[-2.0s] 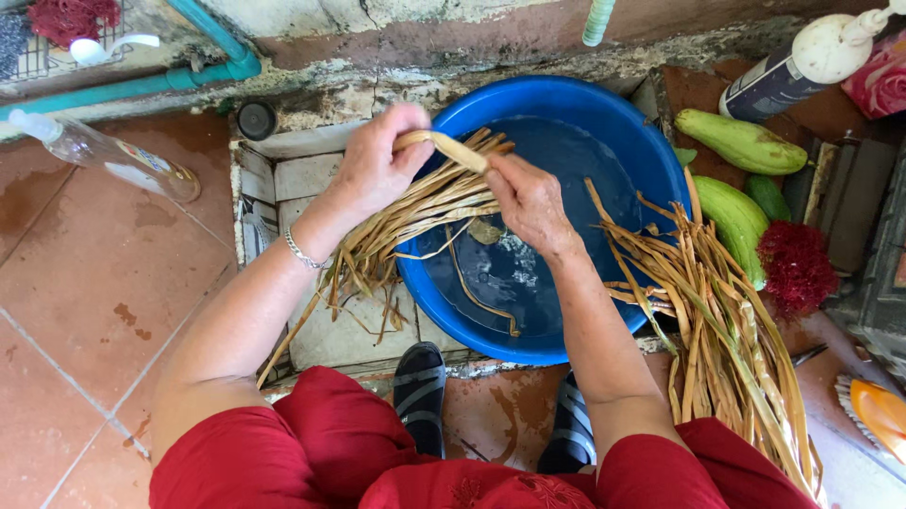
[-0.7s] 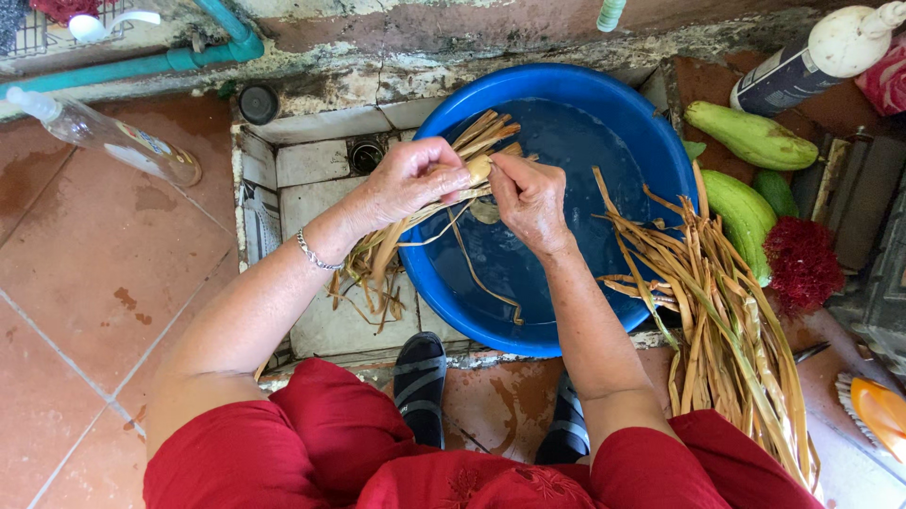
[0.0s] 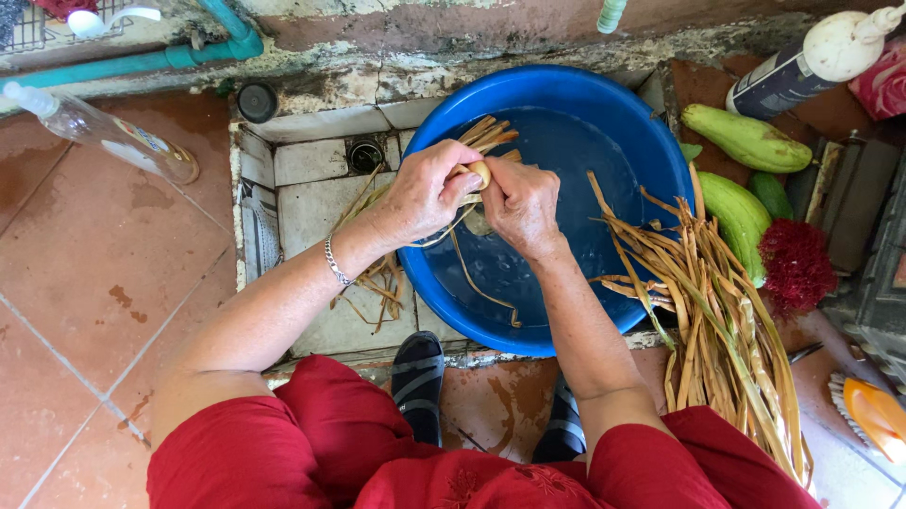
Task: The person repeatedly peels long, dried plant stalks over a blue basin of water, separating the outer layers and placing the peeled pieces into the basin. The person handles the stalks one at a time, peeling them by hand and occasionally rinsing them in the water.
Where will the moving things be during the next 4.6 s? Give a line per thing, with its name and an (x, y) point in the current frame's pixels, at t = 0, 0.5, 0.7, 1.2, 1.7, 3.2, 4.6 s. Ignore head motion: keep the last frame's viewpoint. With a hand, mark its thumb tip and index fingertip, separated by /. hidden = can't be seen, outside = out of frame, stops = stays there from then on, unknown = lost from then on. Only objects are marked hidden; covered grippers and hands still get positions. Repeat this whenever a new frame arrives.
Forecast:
bunch of dried tan stalks: (477, 174) (459, 144) (462, 136) (516, 198) (542, 214) (493, 253) (500, 205)
left hand: (477, 175)/(477, 159) (457, 140)/(466, 134) (457, 138)/(471, 125) (505, 210)/(501, 229) (516, 239)/(515, 261) (375, 271)/(371, 266) (504, 168)/(500, 151)
right hand: (481, 167)/(480, 167) (482, 158)/(483, 135) (528, 146)/(539, 97) (631, 105)/(609, 118) (682, 107)/(673, 118) (591, 167)/(585, 164) (515, 144)/(524, 134)

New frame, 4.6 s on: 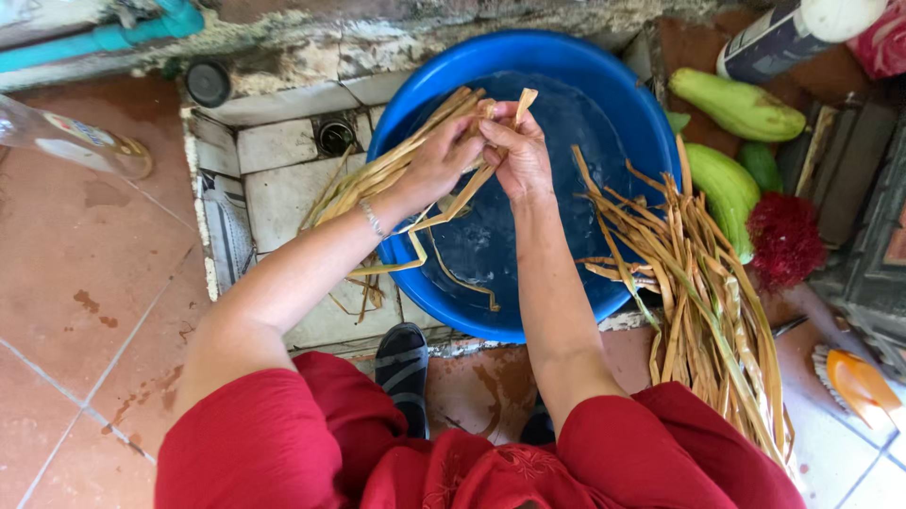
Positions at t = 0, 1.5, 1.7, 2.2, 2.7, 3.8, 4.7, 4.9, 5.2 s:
bunch of dried tan stalks: (474, 187) (538, 165) (520, 199) (504, 262) (510, 241) (508, 199) (577, 176) (588, 179) (605, 190)
long dried tan stalk: (425, 191) (526, 208) (520, 223) hidden hidden hidden hidden hidden hidden
long dried tan stalk: hidden hidden hidden (459, 174) (471, 174) (451, 202) (544, 180) (549, 190) (541, 211)
left hand: (477, 146)/(472, 126) (425, 253)/(417, 274) (392, 277)/(387, 287) (417, 212)/(419, 203) (447, 193)/(443, 190) (514, 131)/(513, 159) (506, 212)/(506, 238) (495, 232)/(494, 256) (463, 263)/(457, 289)
right hand: (487, 119)/(497, 108) (693, 116)/(682, 112) (662, 117)/(654, 123) (497, 204)/(494, 203) (515, 152)/(510, 164) (545, 83)/(530, 87) (686, 79)/(662, 74) (705, 89)/(683, 81) (735, 107)/(718, 102)

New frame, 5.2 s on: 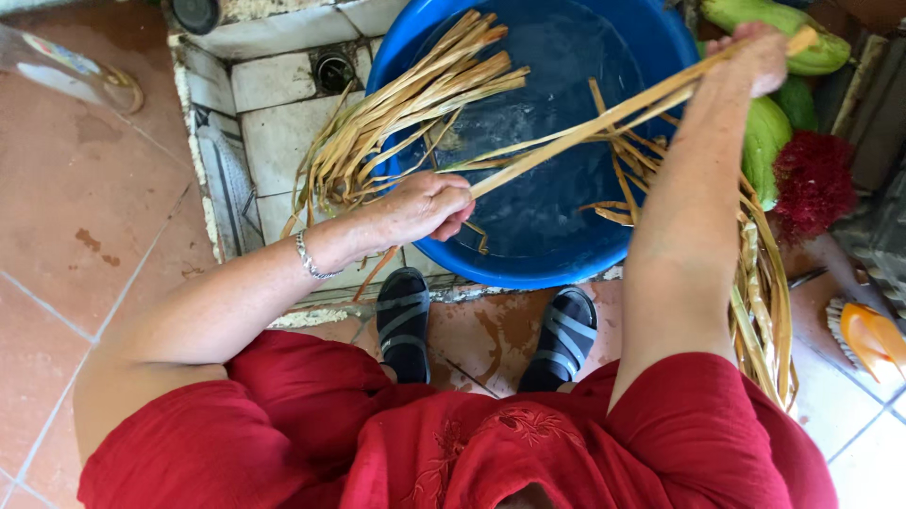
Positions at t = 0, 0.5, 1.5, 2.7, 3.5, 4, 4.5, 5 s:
bunch of dried tan stalks: (623, 127) (612, 151) (526, 164) (522, 130) (554, 131) (584, 137) (587, 137) (499, 205)
long dried tan stalk: hidden (463, 99) (492, 83) (529, 91) (527, 171) (523, 175) (509, 150) (431, 211)
left hand: (465, 196)/(459, 224) (416, 220)/(409, 219) (462, 126)/(460, 121) (510, 97)/(505, 125) (423, 190)/(422, 208) (422, 226)/(423, 238) (414, 230)/(405, 222) (428, 114)/(421, 106)
right hand: (778, 25)/(758, 20) (779, 14)/(752, 15) (543, 67)/(529, 82) outside (689, 23)/(656, 26) (703, 34)/(686, 34) (662, 15)/(660, 20) (496, 134)/(492, 135)

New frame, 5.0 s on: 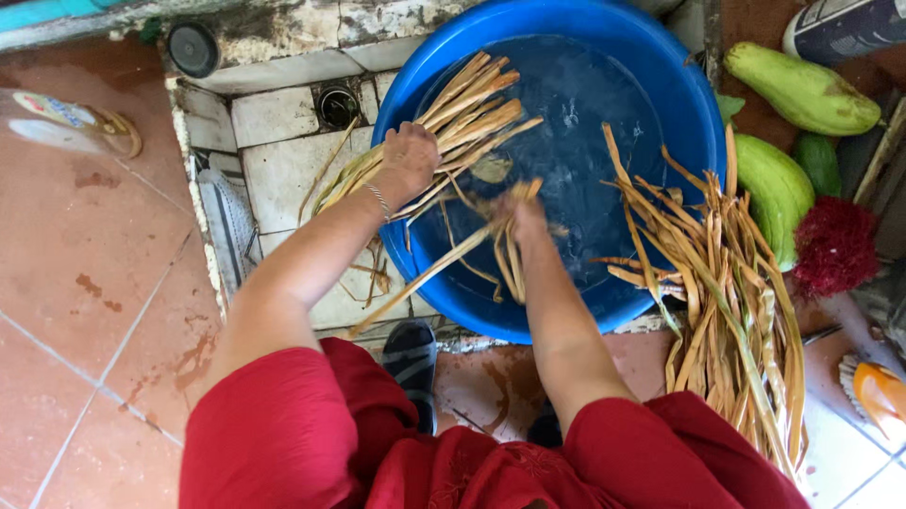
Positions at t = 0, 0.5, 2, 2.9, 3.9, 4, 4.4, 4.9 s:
bunch of dried tan stalks: (507, 247) (523, 210) (564, 144) (601, 147) (542, 220) (523, 236) (547, 220) (512, 206)
long dried tan stalk: (439, 264) (465, 259) hidden hidden hidden hidden hidden hidden
long dried tan stalk: hidden (474, 137) (489, 184) (548, 168) hidden hidden hidden hidden
long dried tan stalk: hidden hidden hidden hidden hidden hidden (476, 157) (488, 131)
left hand: (434, 157)/(427, 147) (459, 147)/(455, 144) (553, 101)/(548, 133) (524, 194)/(517, 216) (460, 190)/(448, 183) (466, 186)/(454, 170) (475, 170)/(471, 171) (481, 152)/(508, 134)
right hand: (504, 175)/(500, 177) (541, 122)/(548, 127) (637, 22)/(614, 27) (750, 16)/(728, 19) (559, 134)/(548, 146) (528, 168)/(521, 178) (581, 141)/(569, 152) (520, 125)/(515, 118)

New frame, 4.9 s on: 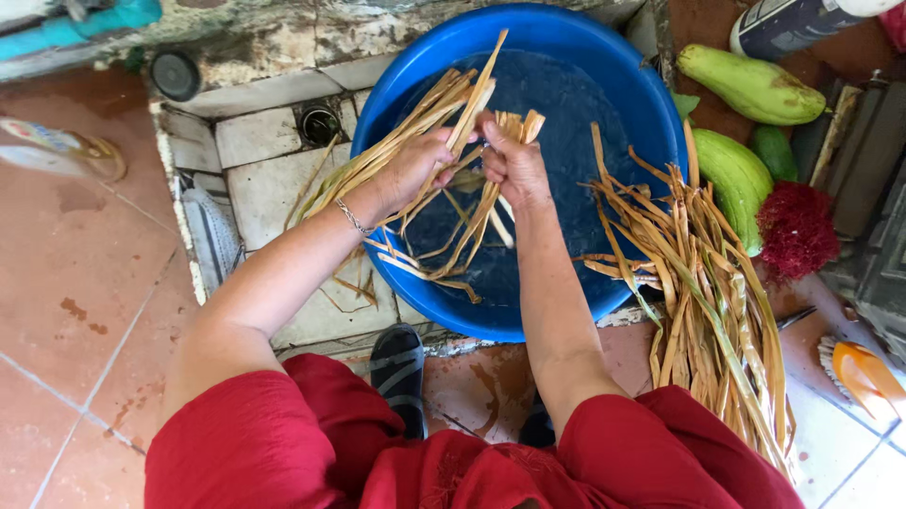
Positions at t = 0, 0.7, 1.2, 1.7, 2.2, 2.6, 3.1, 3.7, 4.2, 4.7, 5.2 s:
bunch of dried tan stalks: (486, 205) (508, 182) (546, 188) (495, 195) (505, 176) (513, 155) (570, 170) (532, 208) (539, 258) (494, 192) (482, 183)
long dried tan stalk: (459, 134) (437, 112) (427, 106) (473, 129) (486, 116) hidden hidden hidden hidden hidden hidden
long dried tan stalk: hidden hidden hidden hidden hidden hidden hidden hidden (449, 175) (471, 143) hidden
left hand: (453, 154)/(478, 137) (430, 128)/(431, 94) (427, 128)/(423, 106) (449, 148)/(453, 149) (477, 138)/(475, 136) (487, 152)/(488, 185) (455, 238)/(449, 258) (431, 197)/(425, 201) (438, 182)/(433, 172) (455, 154)/(456, 139) (477, 129)/(474, 145)
right hand: (487, 126)/(484, 121) (475, 121)/(477, 120) (540, 83)/(548, 81) (529, 86)/(510, 60) (521, 83)/(506, 80) (570, 59)/(544, 72) (723, 59)/(707, 55) (534, 111)/(537, 113) (496, 183)/(505, 186) (513, 110)/(505, 102) (499, 96)/(486, 95)

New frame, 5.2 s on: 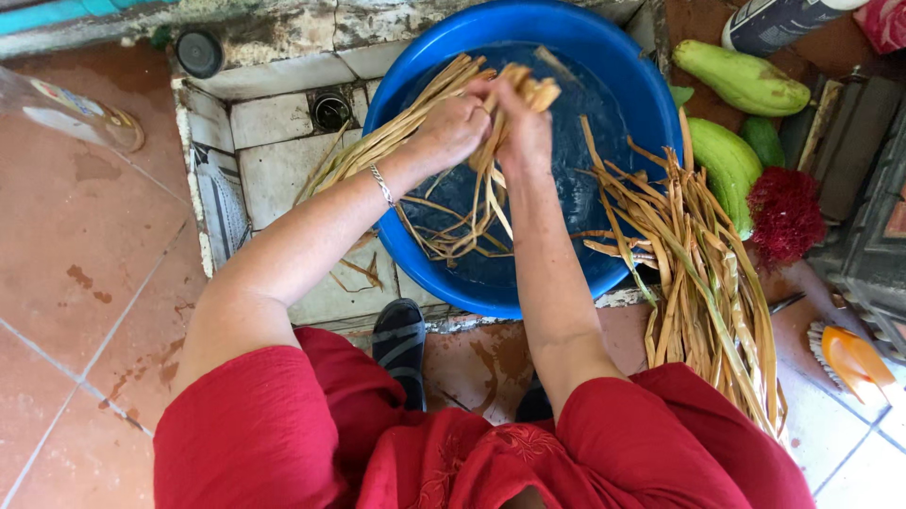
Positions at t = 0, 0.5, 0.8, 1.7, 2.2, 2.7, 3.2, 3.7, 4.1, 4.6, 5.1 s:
bunch of dried tan stalks: (488, 163) (562, 140) (582, 154) (515, 234) (532, 167) (504, 152) (513, 167) (506, 177) (504, 146) (501, 140) (497, 135)
wide dried tan stalk: hidden hidden (446, 130) (469, 138) (492, 82) (428, 81) (456, 119) (447, 102) (441, 117) (460, 130) (459, 121)
left hand: (485, 109)/(481, 127) (439, 196)/(436, 211) (426, 226)/(416, 234) (443, 154)/(442, 149) (461, 110)/(458, 96) (411, 75)/(416, 37) (432, 125)/(426, 138) (402, 91)/(412, 80) (435, 124)/(432, 133) (464, 153)/(472, 115) (459, 131)/(451, 126)
right hand: (507, 79)/(495, 78) (682, 54)/(668, 52) (757, 38)/(734, 42) (520, 165)/(518, 163) (544, 77)/(553, 66) (473, 129)/(468, 102) (491, 107)/(491, 97) (482, 119)/(478, 127) (474, 117)/(476, 112) (481, 121)/(477, 110) (474, 125)/(472, 115)

